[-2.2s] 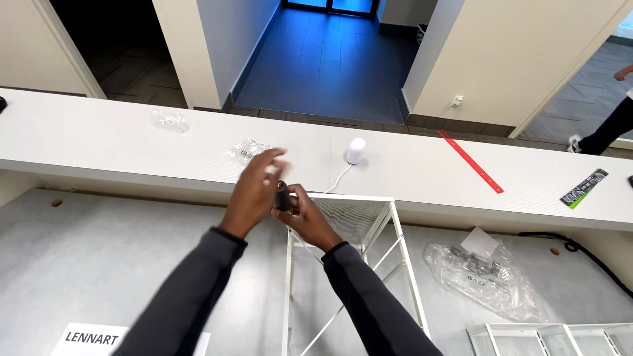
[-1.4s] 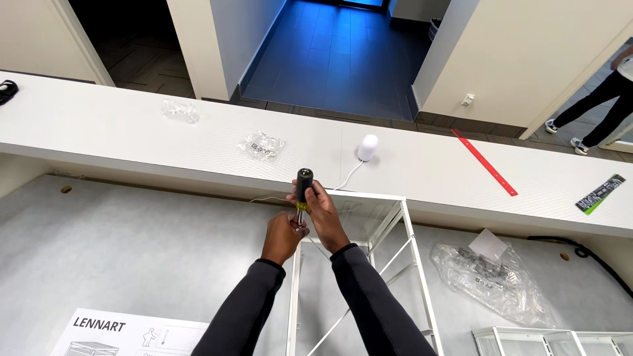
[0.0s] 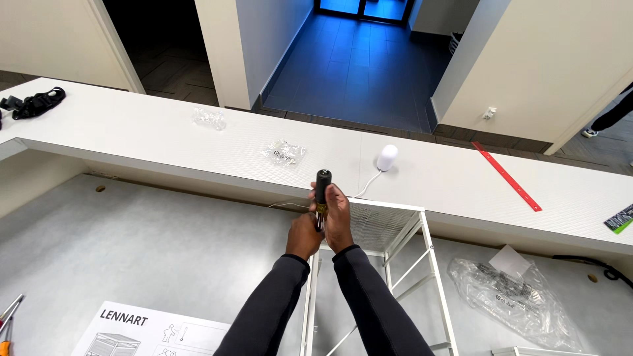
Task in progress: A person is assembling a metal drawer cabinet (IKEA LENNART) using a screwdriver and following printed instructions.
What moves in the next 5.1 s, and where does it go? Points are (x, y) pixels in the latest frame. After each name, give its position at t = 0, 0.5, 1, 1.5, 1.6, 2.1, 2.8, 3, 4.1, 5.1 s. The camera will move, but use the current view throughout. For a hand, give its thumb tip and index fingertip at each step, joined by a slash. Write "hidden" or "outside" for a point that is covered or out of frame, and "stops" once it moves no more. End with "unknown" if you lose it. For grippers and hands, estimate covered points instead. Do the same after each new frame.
black and yellow screwdriver: (321, 201) (372, 216) (355, 258) (381, 268) (404, 264) (490, 255) (479, 231) (477, 230) (463, 223) (456, 218)
white X-shaped cross brace: (374, 309) (374, 309) (374, 309) (374, 309) (374, 309) (374, 309) (387, 298) (388, 297) (384, 295) (382, 295)
left hand: (322, 230)/(318, 233) (289, 252)/(285, 255) outside outside (192, 346)/(191, 335) (392, 271)/(399, 257) (422, 286)/(426, 259) (422, 287)/(426, 260) (422, 286)/(426, 259) (466, 213)/(481, 196)
right hand: (327, 184)/(318, 184) (397, 197)/(379, 203) (376, 227)/(360, 242) (403, 241)/(391, 251) (430, 240)/(418, 250) (522, 241)/(509, 243) (494, 214)/(490, 216) (491, 215)/(488, 216) (462, 211)/(473, 210) (478, 205)/(444, 207)

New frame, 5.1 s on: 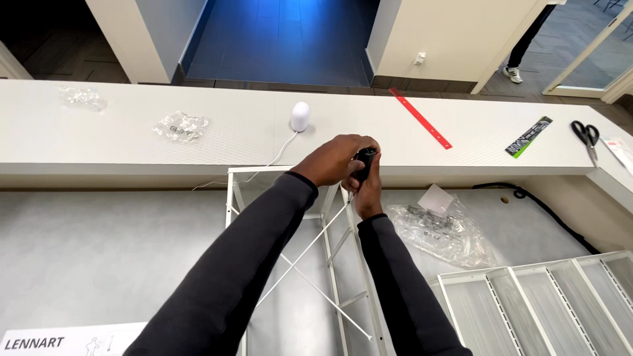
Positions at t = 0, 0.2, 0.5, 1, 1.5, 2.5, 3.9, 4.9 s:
left hand: (364, 165)/(377, 146) (374, 158)/(355, 148) (365, 163)/(368, 153) (373, 158)/(358, 146) (369, 167)/(366, 156) (373, 165)/(380, 149) (350, 197)/(348, 194) (353, 197)/(345, 190)
right hand: (380, 155)/(351, 163) (387, 161)/(356, 147) (374, 165)/(356, 153) (343, 171)/(353, 153) (344, 165)/(353, 148) (349, 168)/(352, 161) (368, 156)/(361, 154) (363, 158)/(360, 156)

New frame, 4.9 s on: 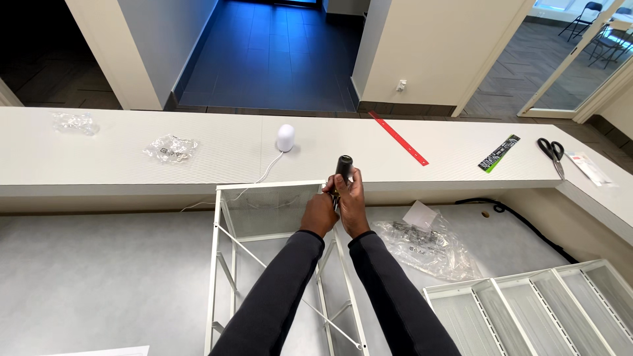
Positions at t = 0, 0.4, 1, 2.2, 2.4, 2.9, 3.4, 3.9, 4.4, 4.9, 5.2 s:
black and yellow screwdriver: (340, 182) (348, 186) (348, 235) (302, 300) (300, 289) (284, 282) (329, 276) (496, 344) outside (411, 291) (382, 273)
white X-shaped cross brace: (279, 280) (279, 280) (279, 280) (278, 289) (281, 286) (284, 288) (330, 285) (481, 351) outside (412, 296) (385, 278)
left hand: (335, 212)/(327, 205) (333, 207)/(328, 208) (228, 260)/(225, 260) outside outside outside outside outside outside outside outside
right hand: (339, 173)/(337, 171) (360, 168)/(355, 169) (355, 212)/(347, 217) (280, 293)/(296, 275) (281, 294)/(296, 275) (281, 292)/(292, 288) (317, 280)/(332, 281) (466, 329)/(480, 337) (490, 351)/(497, 354) (400, 294)/(409, 294) (375, 281)/(382, 275)

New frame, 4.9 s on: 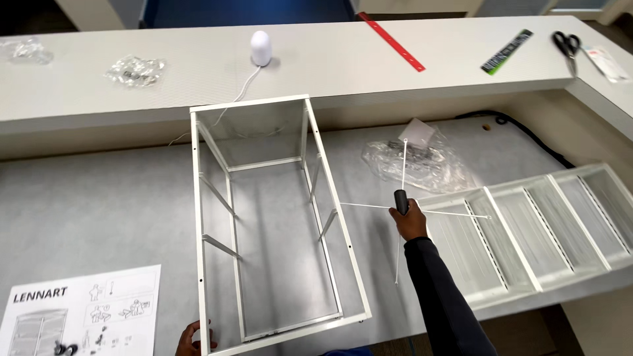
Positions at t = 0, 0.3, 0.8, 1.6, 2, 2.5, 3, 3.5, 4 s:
black and yellow screwdriver: (402, 205) (375, 192) (371, 177) (366, 240) (348, 246) (346, 240) (345, 238) (386, 231) (328, 282)
white metal cabinet frame with mesh top: (271, 218) (271, 218) (271, 218) (266, 218) (262, 218) (261, 221) (260, 217) (257, 216) (129, 237)
white X-shaped cross brace: (402, 209) (377, 196) (362, 185) stops
left hand: (212, 342)/(210, 316) (214, 350)/(214, 341) (221, 354)/(219, 347) (197, 290)/(211, 280) (195, 274)/(202, 267) (188, 195)/(181, 186) (203, 136)/(208, 141) (179, 129)/(183, 139) (223, 186)/(225, 186)
right hand: (390, 208)/(400, 208) (368, 199)/(375, 194) (364, 183)/(369, 175) (354, 223)/(356, 225) (333, 237)/(338, 239) (328, 241)/(346, 248) (331, 246)/(342, 238) (366, 231)/(376, 221) (305, 275)/(311, 257)

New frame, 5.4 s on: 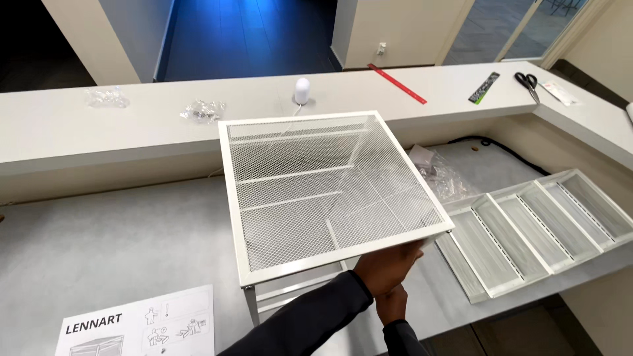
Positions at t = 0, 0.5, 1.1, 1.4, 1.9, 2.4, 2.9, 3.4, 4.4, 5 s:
black and yellow screwdriver: hidden (403, 315) (473, 317) (481, 307) (480, 299) (481, 297) (479, 297) (469, 293) (472, 296) (471, 289)
left hand: (415, 261)/(427, 234) (390, 318)/(393, 306) (436, 284)/(420, 260) (445, 258)/(424, 236) (446, 248)/(442, 243) (446, 248)/(441, 239) (447, 247)/(442, 238) (442, 246)/(442, 238) (476, 278)/(463, 276) (483, 278)/(472, 263)
right hand: (380, 286)/(387, 289) (402, 305)/(400, 311) outside/(464, 321) (489, 340)/(477, 314) (492, 331)/(475, 302) (498, 328)/(478, 301) (499, 323)/(479, 294) (471, 309)/(445, 294) (471, 320)/(466, 306) (488, 307)/(454, 307)

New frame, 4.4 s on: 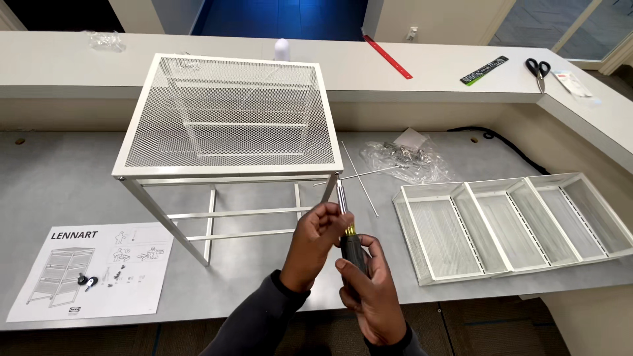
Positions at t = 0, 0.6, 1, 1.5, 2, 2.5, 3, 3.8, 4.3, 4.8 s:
black and yellow screwdriver: (349, 235) (350, 229) (354, 226) (352, 225) (353, 229) (353, 226) (357, 225) (361, 222) (363, 223) (364, 216)
left hand: (350, 216)/(345, 216) (354, 215)/(359, 206) (356, 212)/(361, 201) (346, 195)/(354, 193) (350, 191)/(361, 189) (349, 188)/(361, 185) (367, 201)/(366, 194) (362, 198)/(359, 182) (341, 174)/(337, 170) (345, 158)/(350, 158)
right hand: (342, 256)/(348, 247) (365, 250)/(336, 246) (369, 249)/(342, 247) (370, 251)/(342, 249) (364, 259)/(338, 258) (366, 256)/(336, 253) (371, 248)/(343, 249) (375, 243)/(345, 241) (376, 234)/(354, 234) (381, 228)/(350, 225)

